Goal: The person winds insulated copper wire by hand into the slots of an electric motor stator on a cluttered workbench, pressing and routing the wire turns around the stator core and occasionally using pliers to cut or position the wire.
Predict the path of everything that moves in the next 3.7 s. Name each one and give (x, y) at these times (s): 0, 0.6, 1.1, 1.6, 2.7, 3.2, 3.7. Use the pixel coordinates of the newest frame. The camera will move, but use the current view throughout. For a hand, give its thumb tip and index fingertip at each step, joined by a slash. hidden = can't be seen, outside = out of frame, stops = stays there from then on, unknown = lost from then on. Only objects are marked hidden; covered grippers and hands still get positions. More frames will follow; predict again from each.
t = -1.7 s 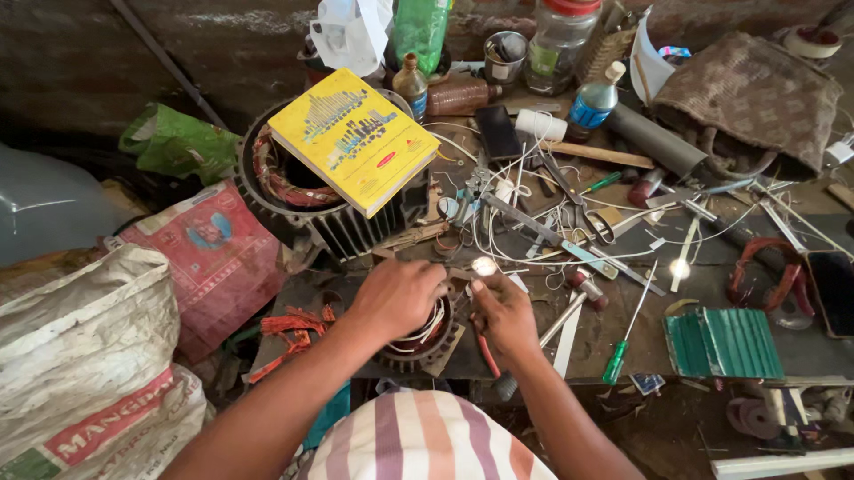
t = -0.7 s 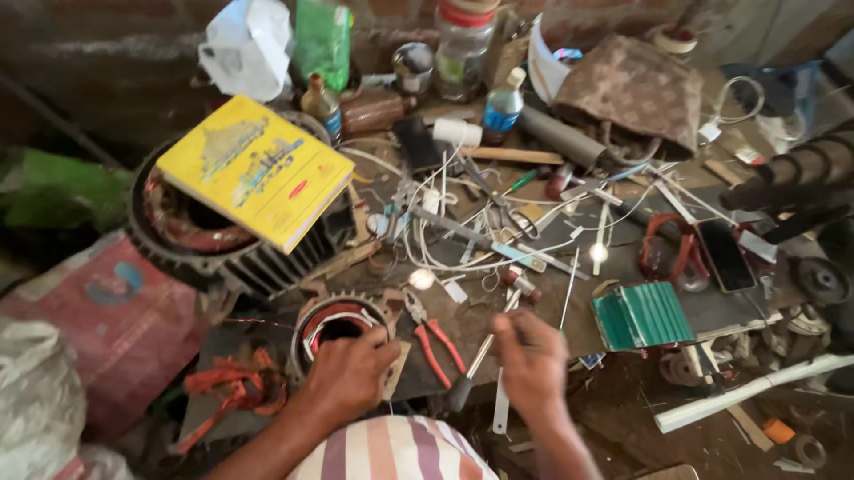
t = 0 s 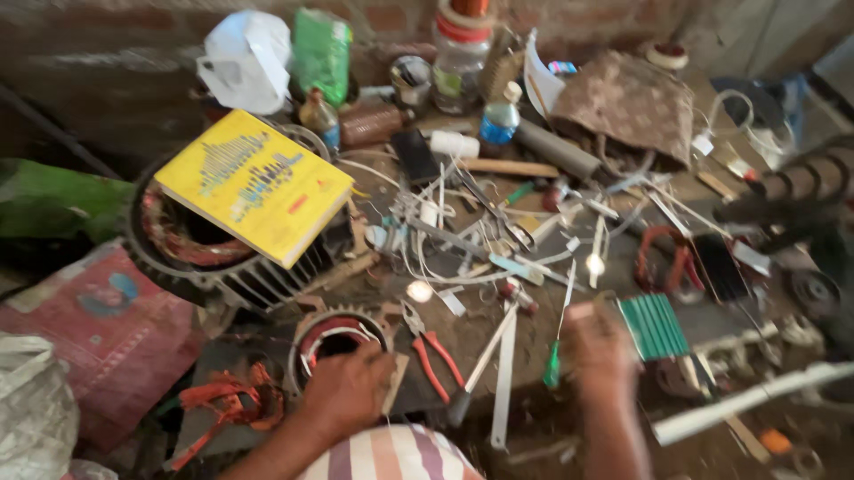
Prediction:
dark grey sandpaper sheet: hidden hidden (456, 152) (562, 110) (400, 361) (419, 329) (434, 303)
left hand: (385, 383)/(388, 372) (384, 387)/(379, 381) (385, 399)/(380, 388) (385, 383)/(382, 374) (379, 384)/(386, 368) (390, 380)/(384, 371) (371, 301)/(360, 293)
right hand: (594, 315)/(582, 317) (459, 191)/(468, 189) (477, 131)/(488, 131) (585, 102)/(585, 102) (421, 354)/(420, 341) (668, 299)/(668, 284) (448, 304)/(450, 287)

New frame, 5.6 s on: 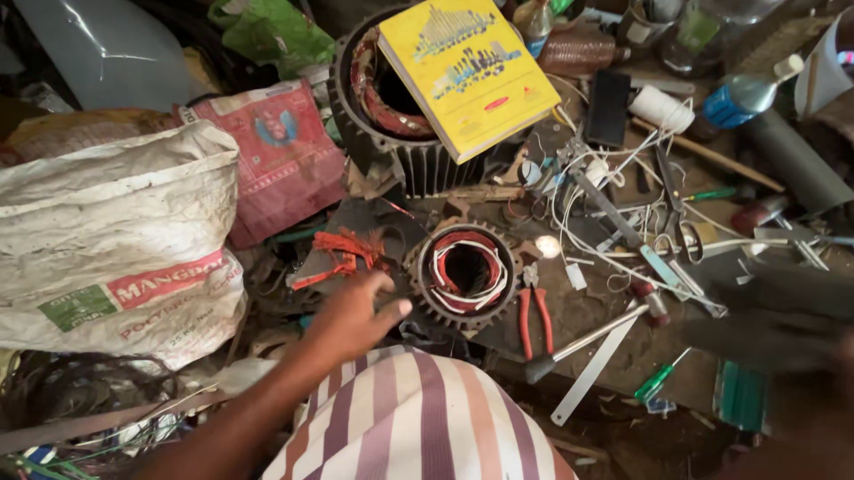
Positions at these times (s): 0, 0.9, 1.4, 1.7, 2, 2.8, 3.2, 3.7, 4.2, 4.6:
dark grey sandpaper sheet: (754, 313) (507, 275) outside (510, 271) (481, 263) (443, 274) (661, 214) (510, 217) (484, 208) hidden
left hand: (406, 302)/(391, 298) (408, 324)/(427, 283) (438, 285)/(437, 284) (410, 260)/(409, 257) (327, 225)/(334, 210) (100, 255)/(191, 309) (416, 308)/(423, 290) (420, 192)/(428, 206) (351, 178)/(395, 182) (441, 227)/(443, 222)
right hand: (789, 340)/(823, 314) (466, 279)/(471, 261) outside (452, 311)/(458, 277) (451, 302)/(443, 267) (440, 315)/(430, 291) (602, 203)/(609, 193) (486, 244)/(483, 227) (456, 199)/(466, 191) outside

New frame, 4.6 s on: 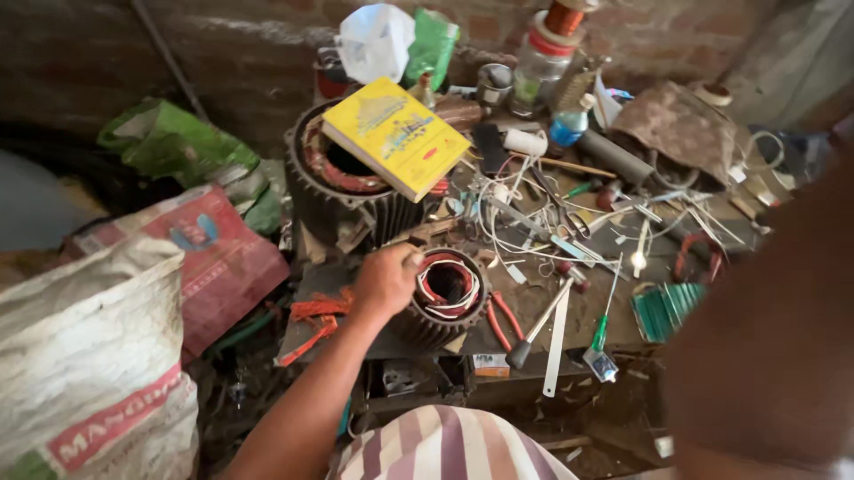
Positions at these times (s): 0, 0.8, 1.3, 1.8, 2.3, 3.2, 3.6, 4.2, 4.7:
long white insulation sleeve: (502, 245) (502, 245) (502, 245) (502, 245) (569, 238) (595, 240) (579, 256) (581, 248) (554, 247)
left hand: (423, 251)/(421, 248) (199, 261)/(198, 250) (344, 336)/(336, 317) (461, 330)/(447, 318) (492, 317)/(473, 302) (492, 306)/(478, 306) (514, 346)/(505, 344) (496, 300)/(480, 287) (479, 291)/(472, 291)
right hand: (768, 29)/(771, 21) (833, 216)/outside (525, 308)/(528, 297) (541, 270)/(550, 254) (573, 236)/(570, 238) (599, 244)/(598, 243) (581, 262)/(578, 258) (546, 300)/(537, 293) (518, 298)/(513, 288)

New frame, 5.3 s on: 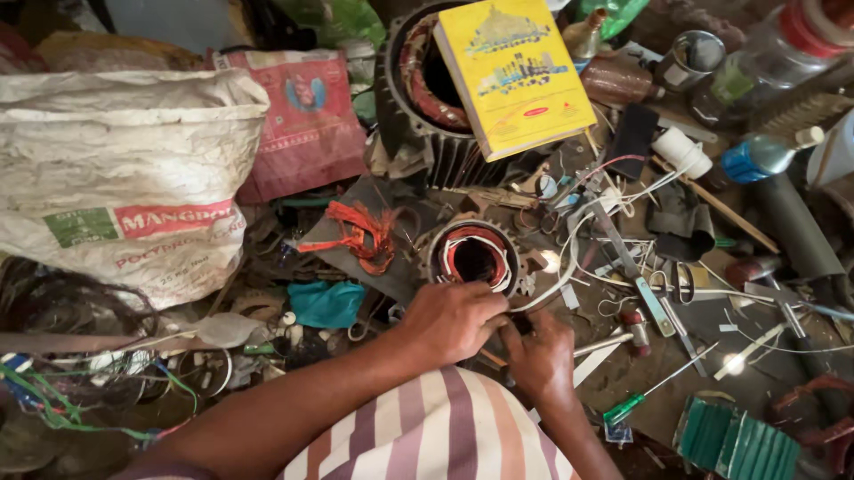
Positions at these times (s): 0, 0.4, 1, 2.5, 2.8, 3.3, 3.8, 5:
long white insulation sleeve: (570, 267) (564, 265) (552, 256) (464, 233) (473, 235) (472, 231) (478, 235) (566, 181)
left hand: (501, 325)/(497, 312) (501, 329)/(503, 307) (493, 248)/(483, 246) (408, 229)/(404, 233) (427, 215)/(427, 220) (414, 210)/(419, 215) (438, 209)/(438, 213) (528, 164)/(531, 170)
right hand: (504, 321)/(509, 302) (506, 316)/(508, 301) (491, 309)/(491, 297) (461, 299)/(457, 281) (463, 297)/(462, 281) (460, 298)/(460, 280) (459, 297)/(459, 283) (537, 381)/(557, 373)

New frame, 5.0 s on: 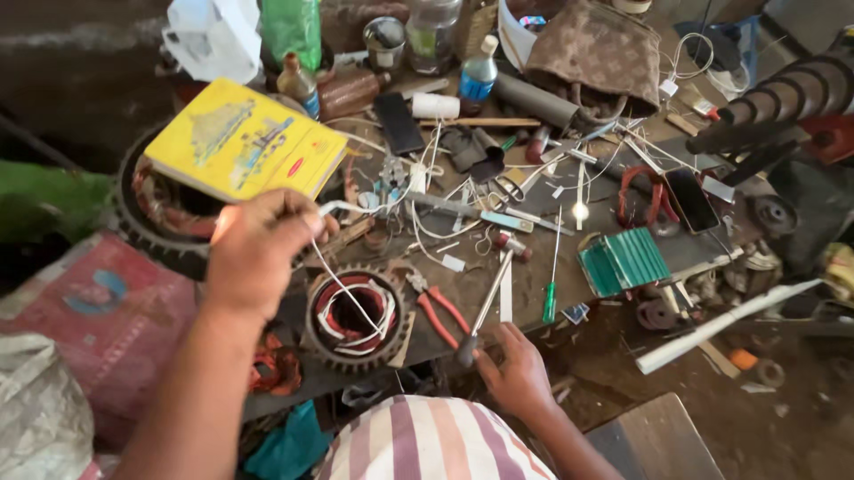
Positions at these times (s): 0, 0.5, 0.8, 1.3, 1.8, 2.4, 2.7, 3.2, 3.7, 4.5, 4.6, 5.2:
large metal scissors: (502, 185) (502, 185) (498, 177) (517, 177) (535, 274) (523, 272) (525, 271) (505, 269) (493, 252) (468, 249) stops
long white insulation sleeve: (350, 207) (400, 225) (375, 243) (412, 217) (449, 203) (432, 229) (436, 240) (433, 235) (367, 249) stops
short white insulation sleeve piece: hidden hidden hidden hidden hidden hidden hidden hidden (453, 294) (505, 177) (501, 179) (526, 180)
left hand: (310, 218)/(318, 220) (440, 153)/(440, 157) (435, 261)/(434, 269) (442, 209)/(443, 214) (484, 191)/(481, 198) (468, 212)/(464, 216) (472, 222)/(466, 226) (471, 218)/(467, 225) (394, 201)/(395, 200) (340, 331)/(322, 320) (355, 332)/(352, 328) (387, 353)/(387, 346)
right hand: (474, 349)/(482, 330) (506, 219)/(515, 209) (503, 185)/(506, 165) (532, 195)/(562, 213) (593, 292)/(554, 314) (581, 294)/(548, 312) (583, 287)/(541, 307) (550, 295)/(525, 308) (504, 282)/(502, 258) (504, 284)/(494, 280) (505, 286)/(495, 283) (507, 309)/(497, 297)

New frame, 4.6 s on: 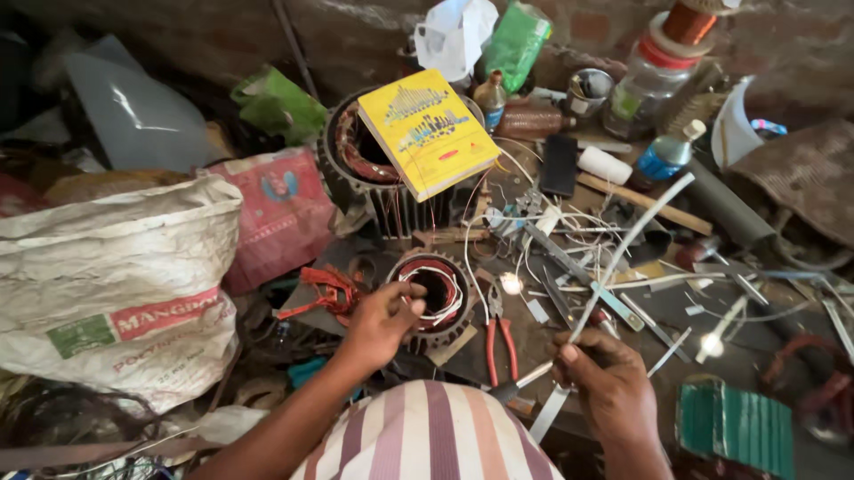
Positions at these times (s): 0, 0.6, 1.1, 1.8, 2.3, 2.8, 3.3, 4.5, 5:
short white insulation sleeve piece: (621, 249) (641, 259) (756, 359) (681, 315) (673, 309) (679, 324) (696, 285) (610, 256) (569, 258)
left hand: (416, 306)/(416, 302) (424, 324)/(427, 319) (457, 355)/(480, 343) (462, 366)/(494, 340) (470, 366)/(488, 346) (470, 366)/(501, 342) (510, 361)/(512, 349) (464, 326)/(472, 315) (460, 328)/(462, 316)
right hand: (566, 349)/(560, 341) (552, 366)/(550, 350) (555, 381)/(558, 360) (550, 345)/(546, 332) (560, 344)/(556, 329) (544, 349)/(542, 335) (542, 344)/(542, 341) (518, 311)/(520, 303) (489, 317)/(488, 311)

